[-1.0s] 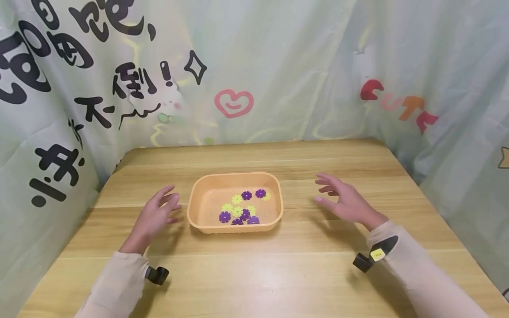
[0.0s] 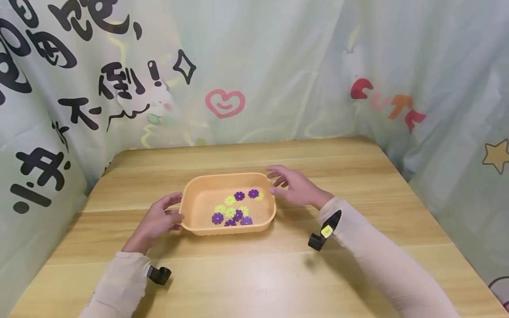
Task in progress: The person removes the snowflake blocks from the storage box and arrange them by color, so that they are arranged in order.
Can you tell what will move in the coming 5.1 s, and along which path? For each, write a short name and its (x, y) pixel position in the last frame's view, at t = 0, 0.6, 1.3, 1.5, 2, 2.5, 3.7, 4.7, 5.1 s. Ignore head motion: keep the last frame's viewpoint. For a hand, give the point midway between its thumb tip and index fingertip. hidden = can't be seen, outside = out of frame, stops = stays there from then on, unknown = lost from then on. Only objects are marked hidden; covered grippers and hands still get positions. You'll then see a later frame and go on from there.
right hand: (271, 181) (256, 181) (250, 187) (247, 189) (242, 192) (237, 192) (234, 202) stops

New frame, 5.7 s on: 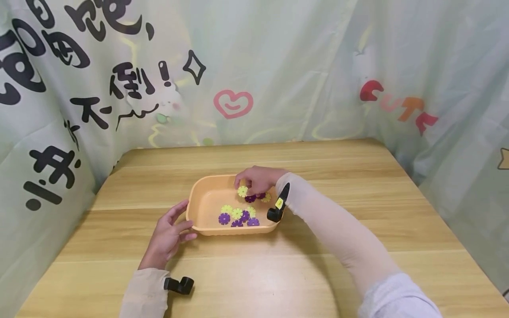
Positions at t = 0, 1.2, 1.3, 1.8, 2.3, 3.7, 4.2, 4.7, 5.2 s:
yellow snowflake block: (243, 191) (277, 173) (280, 173) (292, 178) (298, 184) (302, 190) stops
right hand: (245, 193) (281, 175) (284, 174) (297, 180) (303, 186) (308, 192) (305, 189) (291, 182) (269, 182)

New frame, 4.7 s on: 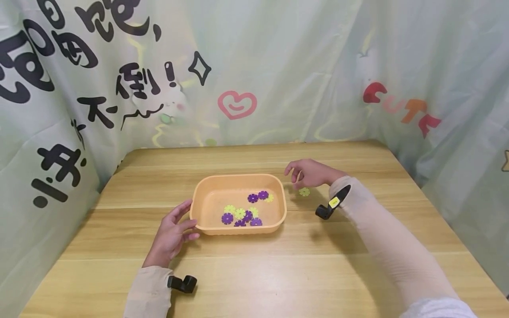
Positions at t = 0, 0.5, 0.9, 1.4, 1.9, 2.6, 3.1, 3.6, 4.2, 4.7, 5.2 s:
yellow snowflake block: (239, 214) (239, 214) (239, 214) (239, 214) (239, 214) (239, 211) (240, 210) (241, 204) (248, 193) (260, 185) (273, 177)
right hand: (294, 182) (272, 183) (256, 190) (246, 206) (243, 212) (243, 213) (245, 212) (247, 207) (250, 195) (263, 186) (277, 179)

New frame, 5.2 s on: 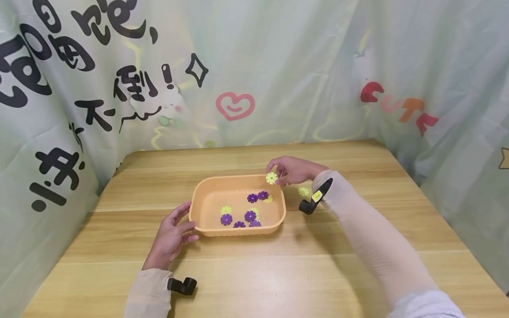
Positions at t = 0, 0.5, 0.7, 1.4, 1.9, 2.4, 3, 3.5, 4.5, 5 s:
yellow snowflake block: (271, 178) (286, 178) (292, 179) (306, 183) (314, 187) (315, 189) stops
right hand: (275, 180) (291, 180) (297, 181) (311, 185) (319, 189) (320, 191) (321, 192) (321, 193) (298, 181) (276, 181)

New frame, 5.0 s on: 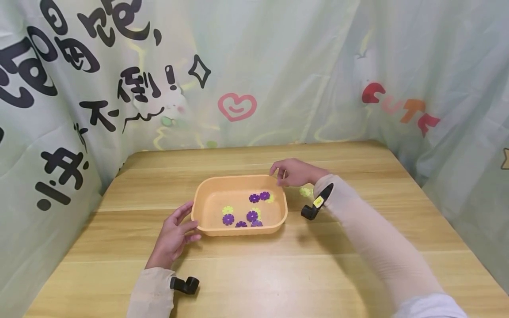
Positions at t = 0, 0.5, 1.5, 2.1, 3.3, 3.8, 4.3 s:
yellow snowflake block: (227, 210) (227, 210) (227, 210) (228, 209) (233, 203) (239, 198) (243, 195)
right hand: (278, 181) (259, 188) (238, 206) (231, 211) (237, 208) (240, 203) (244, 200)

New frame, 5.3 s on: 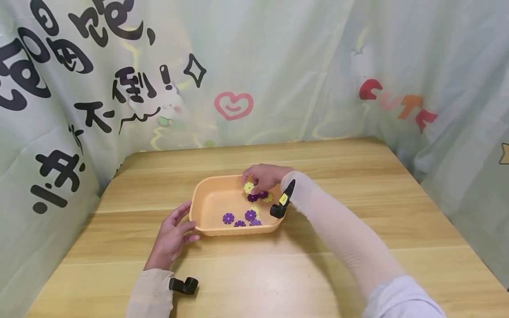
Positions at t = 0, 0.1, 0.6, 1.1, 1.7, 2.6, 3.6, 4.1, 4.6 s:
yellow snowflake block: (249, 187) (250, 186) (259, 182) (273, 176) (291, 173) (317, 183) (326, 187) stops
right hand: (251, 191) (253, 190) (261, 185) (277, 179) (297, 177) (322, 185) (330, 190) stops

